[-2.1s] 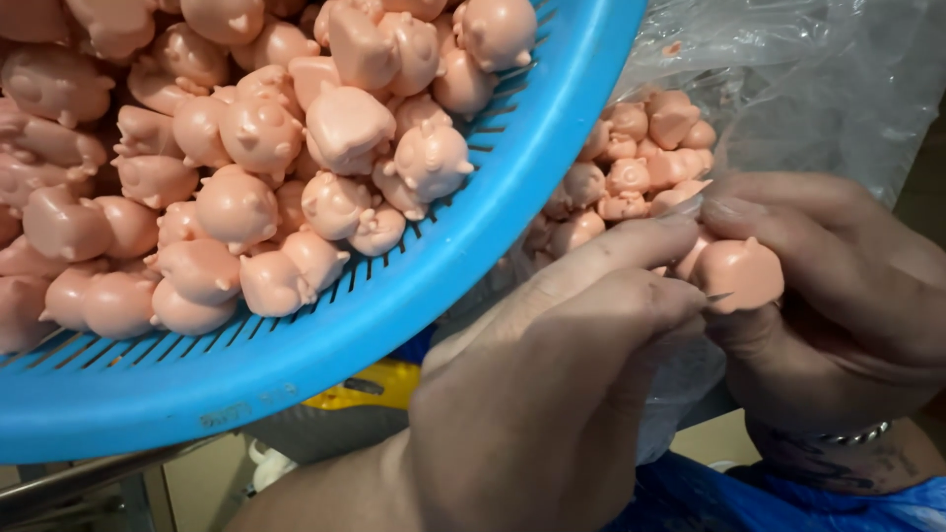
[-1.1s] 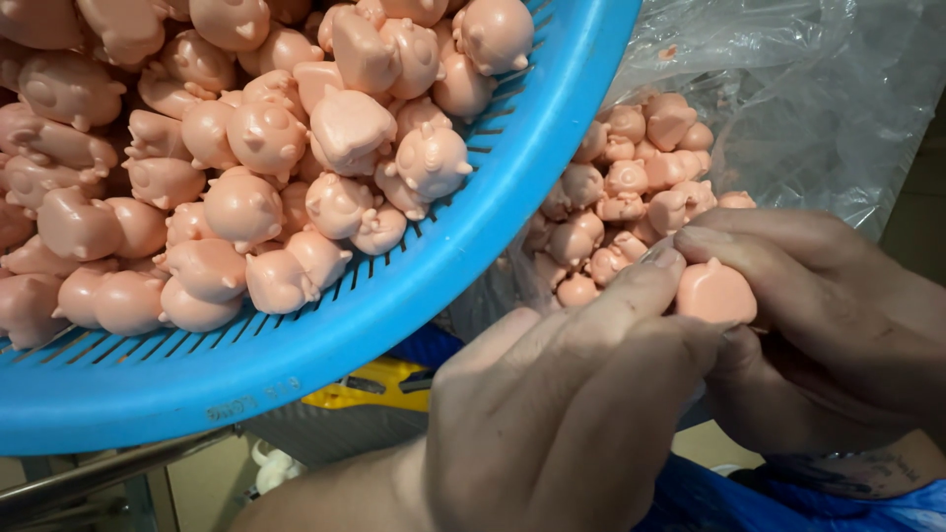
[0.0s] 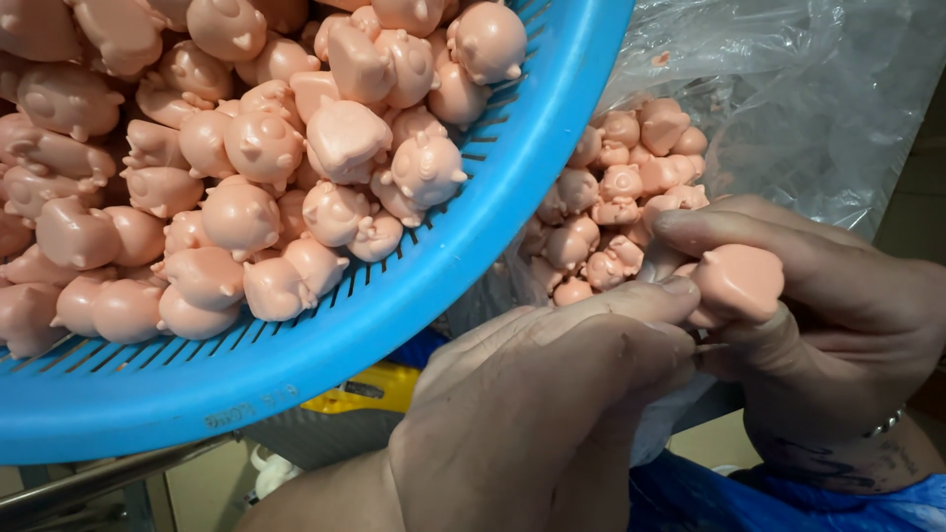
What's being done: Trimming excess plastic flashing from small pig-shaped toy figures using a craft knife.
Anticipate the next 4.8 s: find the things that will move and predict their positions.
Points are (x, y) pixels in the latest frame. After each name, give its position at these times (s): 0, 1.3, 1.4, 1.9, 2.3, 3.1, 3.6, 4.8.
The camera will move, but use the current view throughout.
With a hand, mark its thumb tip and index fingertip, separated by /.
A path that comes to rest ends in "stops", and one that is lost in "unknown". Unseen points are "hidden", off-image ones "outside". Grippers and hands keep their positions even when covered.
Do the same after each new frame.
pink toy pig figure: (733, 284) (640, 167) (629, 168) (760, 235) (744, 248) (715, 261) (720, 239) (726, 270)
small craft knife blade: (707, 347) (565, 198) (605, 178) (639, 221) (684, 280) (700, 278) (699, 277) (704, 295)
left hand: (685, 367)/(675, 358) (546, 227)/(544, 191) (583, 208)/(586, 174) (647, 324)/(649, 259) (667, 330)/(676, 252) (670, 316)/(662, 267) (667, 320)/(661, 262) (680, 329)/(668, 283)
right hand: (724, 310)/(679, 232) (695, 117)/(629, 78) (666, 184)/(613, 94) (920, 178)/(709, 187) (786, 280)/(729, 175) (701, 299)/(717, 219) (710, 303)/(780, 243) (716, 293)/(727, 211)

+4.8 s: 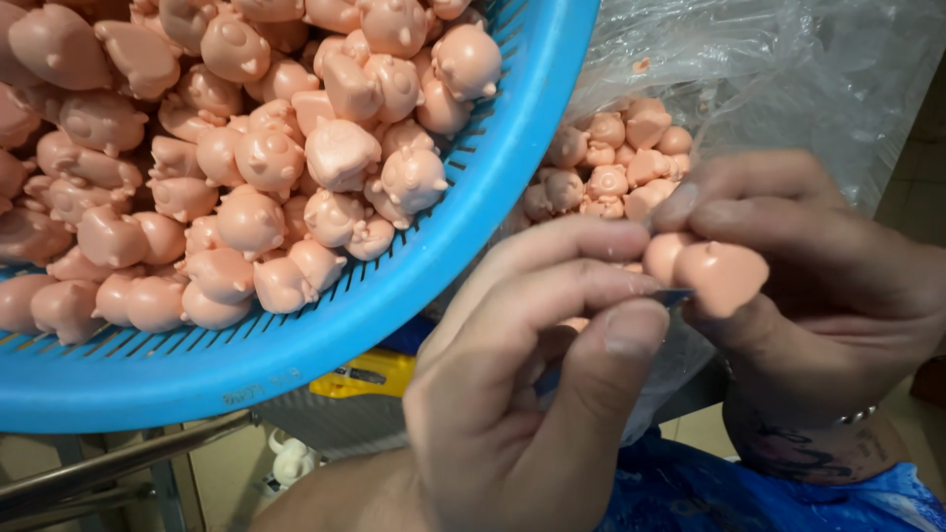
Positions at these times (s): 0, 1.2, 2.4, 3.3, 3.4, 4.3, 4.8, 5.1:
pink toy pig figure: (709, 272) (694, 260) (696, 256) (693, 256) (693, 256) (690, 262) (702, 250) (723, 258)
small craft knife blade: (670, 297) (652, 293) (681, 311) (654, 294) (654, 294) (653, 303) (684, 323) (661, 300)
left hand: (647, 328)/(639, 287) (630, 315)/(638, 302) (658, 331)/(664, 321) (631, 316)/(639, 291) (633, 314)/(640, 294) (637, 325)/(641, 307) (663, 345)/(674, 343) (637, 327)/(640, 306)
right hand: (700, 294)/(710, 216) (672, 265)/(698, 219) (672, 267)/(693, 214) (669, 279)/(694, 214) (669, 279)/(695, 216) (669, 284)/(699, 217) (679, 280)/(697, 206) (727, 275)/(715, 207)

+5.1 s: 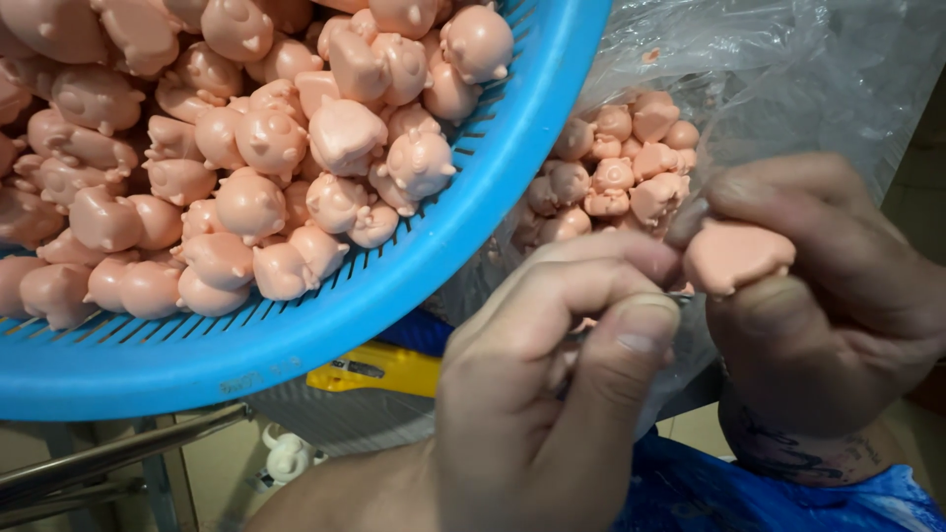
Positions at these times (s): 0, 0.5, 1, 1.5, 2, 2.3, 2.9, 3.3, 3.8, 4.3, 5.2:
pink toy pig figure: (735, 256) (720, 280) (723, 282) (724, 281) (710, 278) (704, 279) (698, 282) (701, 279) (703, 282) (704, 279) (731, 273)
small craft knife blade: (681, 294) (670, 288) (677, 299) (671, 290) (678, 299) (677, 300) (670, 301) (698, 321) (682, 310) (702, 326) (694, 312)
left hand: (657, 321)/(658, 300) (644, 314)/(653, 298) (653, 325)/(658, 311) (643, 318)/(652, 302) (651, 320)/(660, 324) (649, 321)/(658, 320) (650, 321)/(658, 313) (675, 345)/(685, 326) (664, 329)/(670, 308) (679, 348)/(688, 330) (671, 337)/(679, 317)
right hand: (737, 274)/(728, 204) (776, 297)/(739, 223) (734, 319)/(741, 226) (715, 316)/(767, 221) (711, 303)/(772, 254) (703, 305)/(768, 256) (693, 304)/(759, 262) (694, 288)/(756, 252) (702, 294)/(761, 252) (709, 293)/(758, 245) (715, 299)/(833, 156)

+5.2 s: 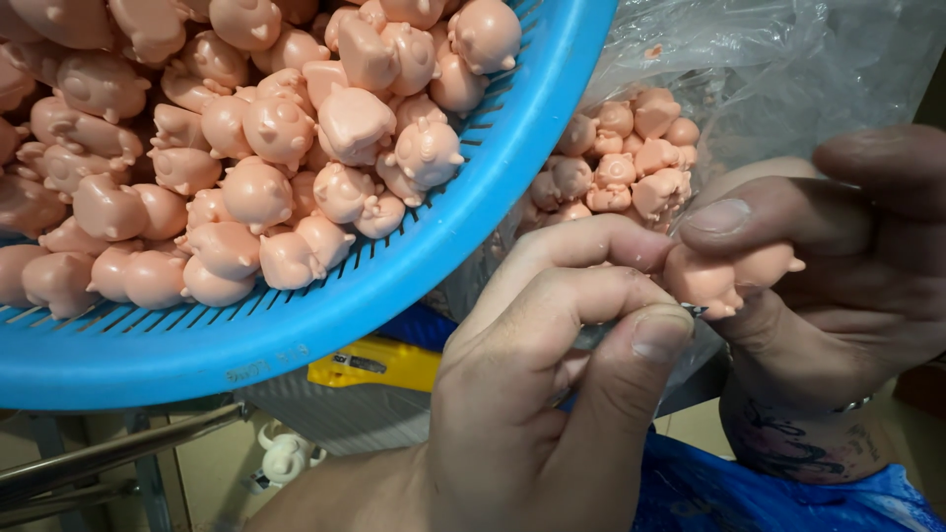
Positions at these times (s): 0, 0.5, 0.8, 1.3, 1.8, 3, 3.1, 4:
pink toy pig figure: (727, 273) (731, 266) (714, 277) (712, 276) (708, 279) (708, 289) (709, 290) (722, 279)
small craft knife blade: (692, 310) (710, 316) (675, 288) (672, 283) (670, 280) (672, 296) stops
left hand: (669, 335)/(677, 316) (679, 340)/(687, 323) (642, 312)/(654, 296) (646, 311)/(641, 287) (648, 307)/(626, 281) (655, 329)/(650, 307) (655, 332)/(656, 308) (649, 321)/(639, 302)
right hand: (712, 299)/(825, 158) (728, 303)/(702, 176) (715, 320)/(692, 216) (692, 306)/(656, 225) (704, 319)/(668, 225) (709, 340)/(678, 232) (707, 340)/(677, 235) (714, 311)/(690, 211)

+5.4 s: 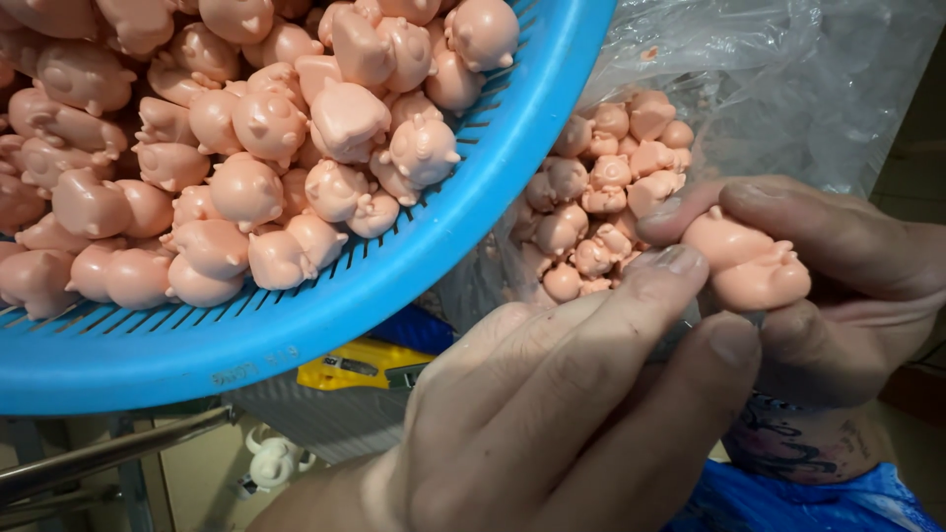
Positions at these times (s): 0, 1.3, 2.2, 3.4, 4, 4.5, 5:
pink toy pig figure: (745, 262) (753, 276) (758, 290) (750, 292) stops
small craft knife blade: (695, 322) (720, 334) (727, 345) stops
left hand: (728, 339)/(732, 327) (733, 336)/(737, 326) (742, 354)/(750, 335) (736, 357)/(720, 313) (738, 358)/(745, 345) (738, 348)/(722, 301) (742, 350)/(742, 326)
right hand: (765, 322)/(741, 201) (758, 317)/(771, 221) (759, 347)/(803, 254) (737, 354)/(778, 254) (750, 348)/(776, 259) (742, 347)/(770, 251) (749, 342)/(778, 249)

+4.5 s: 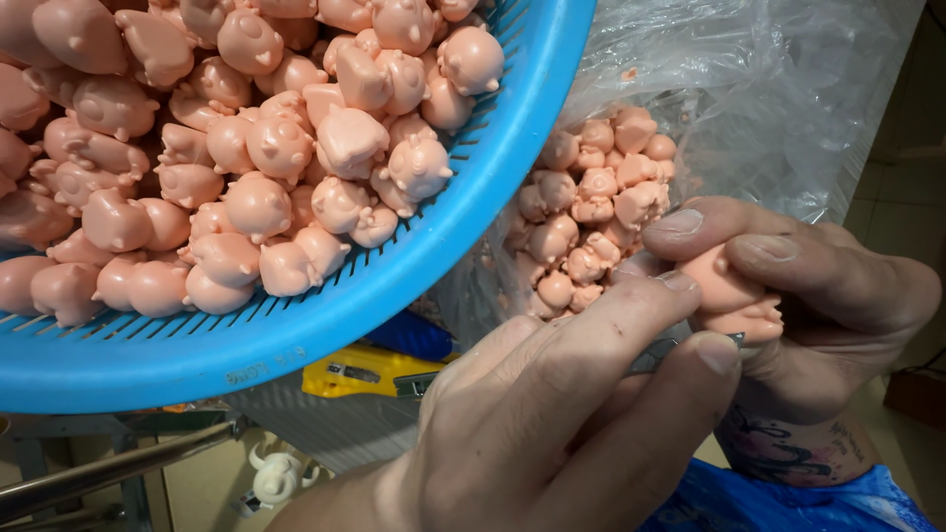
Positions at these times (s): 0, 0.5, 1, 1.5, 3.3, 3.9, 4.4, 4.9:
small craft knife blade: (702, 346) (706, 348) (665, 340) (694, 343) hidden hidden (698, 423) (598, 287)
handful of pink toy pigs: (355, 129) (355, 129) (355, 129) (355, 129) (355, 129) (243, 106) (471, 190) (664, 262)
left hand: (718, 348)/(699, 303) (723, 349)/(719, 326) (719, 354)/(700, 312) (720, 357)/(735, 330) (790, 507)/(835, 484) (677, 498)/(747, 443) (655, 445)/(671, 440) (579, 321)/(575, 284)
right hand: (731, 350)/(753, 257) (738, 345)/(760, 256) (732, 356)/(748, 264) (735, 356)/(755, 264) (410, 180)/outside (292, 115)/(294, 77) (760, 62)/(740, 67) (700, 238)/(616, 226)

